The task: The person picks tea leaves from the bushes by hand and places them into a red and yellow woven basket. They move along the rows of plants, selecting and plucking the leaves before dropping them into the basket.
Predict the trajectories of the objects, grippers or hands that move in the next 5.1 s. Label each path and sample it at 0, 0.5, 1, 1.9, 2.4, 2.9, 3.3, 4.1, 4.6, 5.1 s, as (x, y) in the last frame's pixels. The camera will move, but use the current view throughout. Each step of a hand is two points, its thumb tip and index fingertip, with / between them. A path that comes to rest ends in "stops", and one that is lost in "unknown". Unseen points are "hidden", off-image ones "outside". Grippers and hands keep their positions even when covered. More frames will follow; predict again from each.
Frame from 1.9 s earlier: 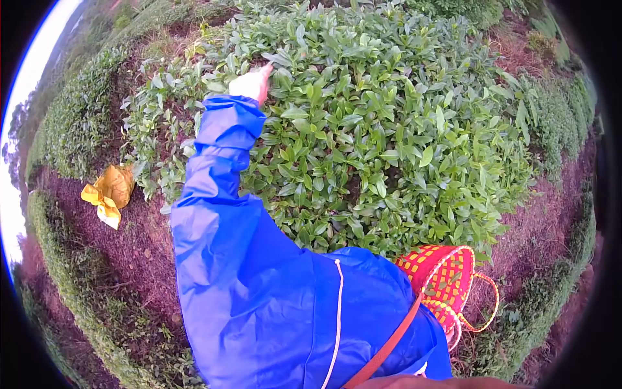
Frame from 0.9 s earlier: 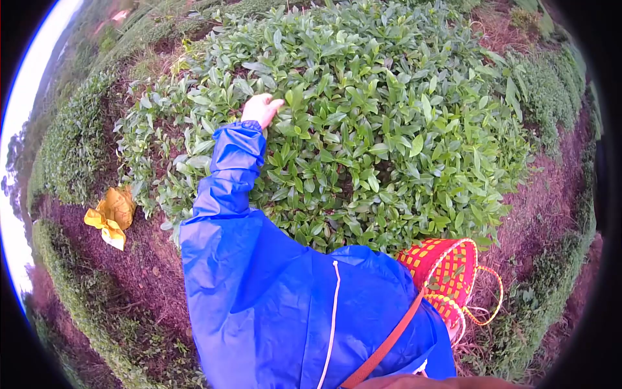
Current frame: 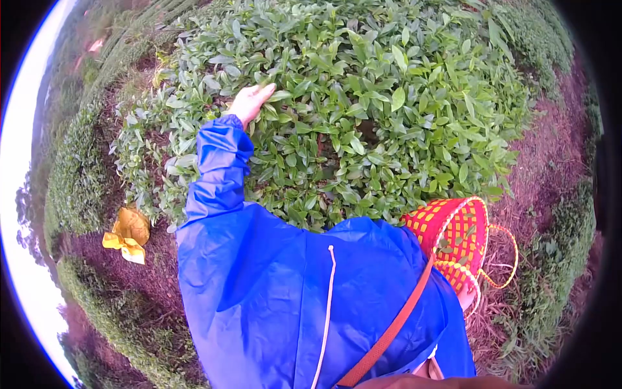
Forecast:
red and yellow woven basket: (453, 242) (451, 241) (452, 243) hidden hidden hidden (446, 250) stops
bunch of green tea leaves: (262, 88) (265, 100) (269, 113) (300, 100) (268, 35) (289, 56) (296, 57) (322, 63) (318, 61) (377, 112)
left hand: (271, 87)/(273, 92) (273, 123)/(264, 94) (274, 87)/(278, 96) (298, 77)/(299, 78) (268, 28)/(268, 24) (289, 45)/(287, 36) (296, 39)/(301, 32) (327, 53)/(328, 50) (334, 47)/(326, 51) (389, 101)/(380, 81)

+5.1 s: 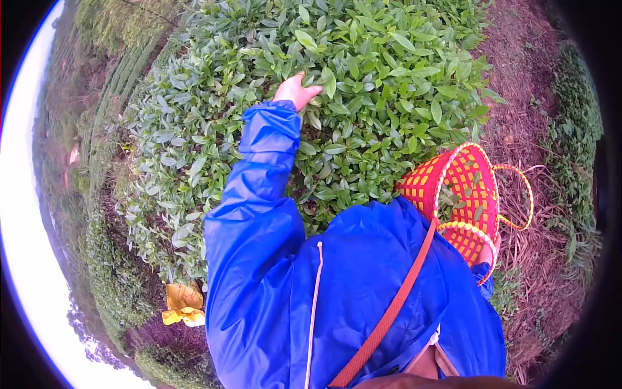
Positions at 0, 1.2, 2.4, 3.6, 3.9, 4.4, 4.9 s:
red and yellow woven basket: (459, 194) (459, 204) (455, 208) (451, 217) stops
bunch of green tea leaves: (313, 107) (287, 82) (330, 101) (358, 103) (340, 101) (369, 81) (361, 78)
left hand: (317, 90)/(301, 75) (274, 58)/(280, 64) (325, 88)/(324, 85) (362, 84)/(353, 87) (341, 75)/(329, 79) (371, 67)/(366, 53) (361, 60)/(365, 66)
right hand: (489, 235)/(496, 231) (485, 247)/(494, 244) (481, 250)/(487, 248) (475, 259)/(481, 258) stops

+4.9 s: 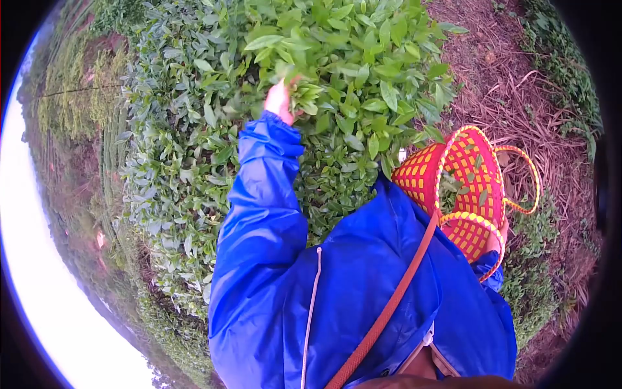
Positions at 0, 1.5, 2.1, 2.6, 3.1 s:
bunch of green tea leaves: (302, 95) (331, 150) (332, 83) (319, 76) (378, 128)
left hand: (292, 77)/(301, 78) (327, 116)/(319, 113) (343, 63)/(317, 64) (320, 70)/(312, 64) (369, 131)/(372, 112)

